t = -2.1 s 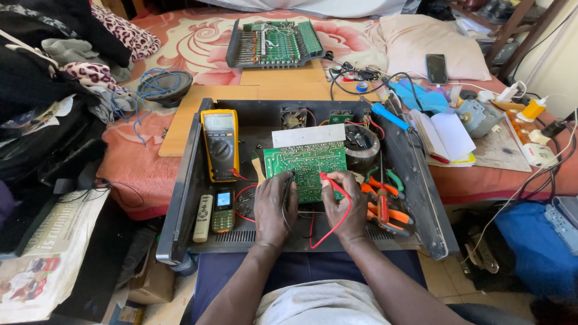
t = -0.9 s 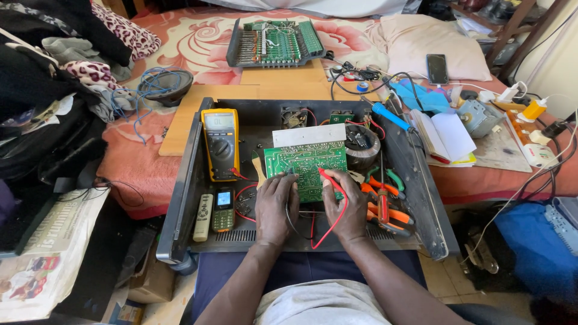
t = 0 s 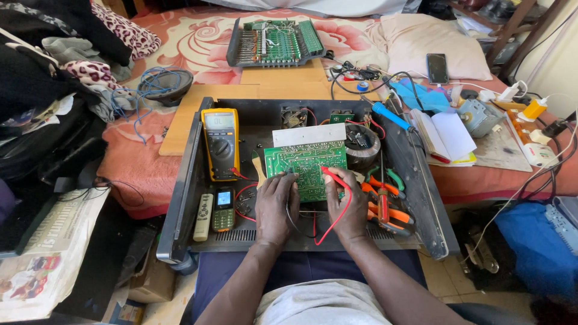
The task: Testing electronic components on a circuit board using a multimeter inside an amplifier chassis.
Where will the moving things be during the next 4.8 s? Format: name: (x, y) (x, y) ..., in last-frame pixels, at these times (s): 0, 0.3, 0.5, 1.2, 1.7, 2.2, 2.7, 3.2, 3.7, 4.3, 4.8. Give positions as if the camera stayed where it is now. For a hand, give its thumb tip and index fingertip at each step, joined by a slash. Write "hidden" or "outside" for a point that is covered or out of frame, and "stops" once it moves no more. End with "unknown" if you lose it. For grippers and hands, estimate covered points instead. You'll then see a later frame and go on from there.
red multimeter probe: (332, 176) (333, 179) (333, 179) (333, 179) (332, 179) (328, 177) (321, 173) (315, 164) (316, 160) stops
black multimeter probe: (290, 178) (290, 178) (290, 178) (290, 178) (290, 178) (290, 178) (285, 173) (289, 171) (290, 171) (295, 163) (298, 163)
left hand: (293, 185)/(299, 177) (293, 185)/(299, 176) (293, 186)/(298, 177) (294, 186)/(298, 177) (294, 185)/(299, 177) (295, 184)/(301, 176) (289, 179)/(288, 160) (296, 184)/(299, 167) (293, 176)/(291, 165) (299, 168)/(295, 154) (302, 169)/(298, 153)
right hand: (329, 175)/(329, 167) (330, 177)/(330, 173) (331, 178)/(330, 174) (330, 179)/(329, 173) (330, 179)/(328, 173) (332, 179)/(322, 171) (323, 176)/(320, 166) (310, 164)/(311, 158) (316, 163)/(316, 155) (313, 162)/(314, 155) (319, 165)/(317, 152)

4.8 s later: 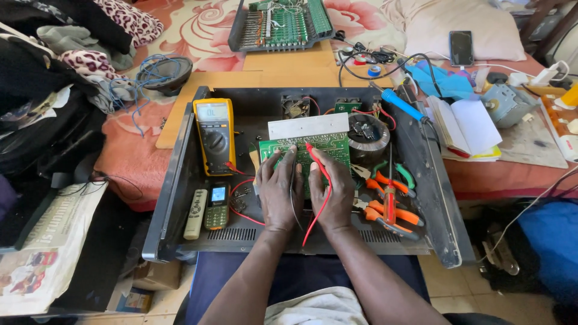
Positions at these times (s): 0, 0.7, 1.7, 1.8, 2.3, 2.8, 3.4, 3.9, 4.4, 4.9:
red multimeter probe: (315, 157) (313, 157) (312, 157) (312, 156) (312, 156) (314, 157) (322, 157) (321, 157) (358, 164) (351, 157)
black multimeter probe: (294, 160) (295, 161) (295, 160) (295, 160) (295, 161) (297, 160) (304, 160) (304, 160) (281, 161) (266, 161)
left hand: (298, 167)/(294, 149) (299, 167)/(295, 151) (300, 168)/(297, 150) (300, 168)/(297, 150) (300, 167)/(297, 150) (303, 168)/(299, 151) (311, 169)/(306, 150) (311, 169)/(307, 150) (289, 170)/(287, 153) (293, 182)/(275, 155)
right hand: (316, 163)/(313, 150) (314, 165)/(311, 150) (312, 164)/(309, 150) (312, 164)/(308, 149) (311, 164)/(307, 147) (314, 165)/(311, 149) (323, 164)/(321, 150) (322, 164)/(321, 149) (354, 161)/(359, 159) (340, 167)/(341, 143)

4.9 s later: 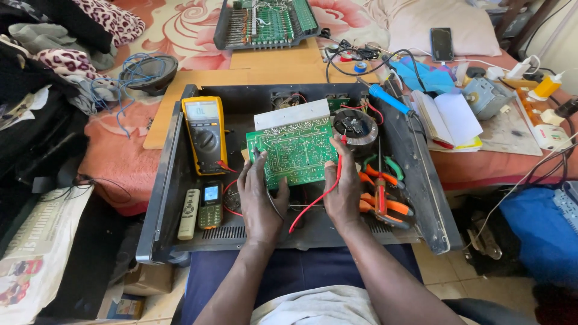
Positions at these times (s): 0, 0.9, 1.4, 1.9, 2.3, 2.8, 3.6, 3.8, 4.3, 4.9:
green circuit board with metal heatsink: (293, 145) (284, 140) stops
red multimeter probe: (341, 152) (369, 137) (370, 138) (370, 142) (336, 177) (330, 188) (328, 192) (317, 194) (329, 190) (312, 193)
black multimeter probe: (257, 158) (260, 159) (266, 166) (277, 173) (280, 172) (285, 178) (282, 175) (286, 173) (321, 174) (292, 189)
small black transistor: hidden hidden hidden (356, 134) (307, 178) (301, 186) (296, 185) (295, 182) (276, 182) (272, 181)
left hand: (285, 179)/(266, 151) (278, 173)/(269, 153) (271, 191)/(280, 165) (287, 188)/(293, 169) (287, 192)/(288, 174) (292, 199)/(293, 187) (297, 192)/(294, 186) (297, 189)/(293, 183) (279, 188)/(272, 181) (271, 189)/(263, 180)
right hand: (330, 162)/(331, 138) (362, 132)/(361, 122) (360, 133)/(362, 126) (356, 136)/(359, 127) (314, 183)/(318, 171) (314, 192)/(311, 185) (314, 188)/(306, 186) (296, 193)/(295, 190) (308, 196)/(314, 187) (303, 209)/(299, 188)

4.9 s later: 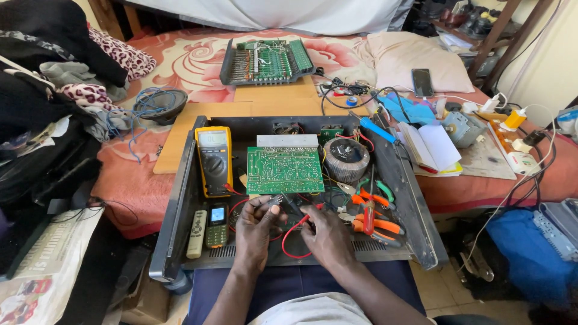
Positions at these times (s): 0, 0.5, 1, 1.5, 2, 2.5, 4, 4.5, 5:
red multimeter probe: (313, 211) (312, 212) (316, 207) (304, 215) (299, 214) stops
black multimeter probe: (295, 208) (288, 207) stops
right hand: (306, 226)/(302, 207) (300, 222)/(301, 206) (316, 214)/(311, 201) (303, 221)/(303, 210) (299, 220)/(297, 209) (298, 220)/(296, 208) (302, 221)/(301, 211) (300, 221)/(299, 211) (296, 220)/(293, 207)

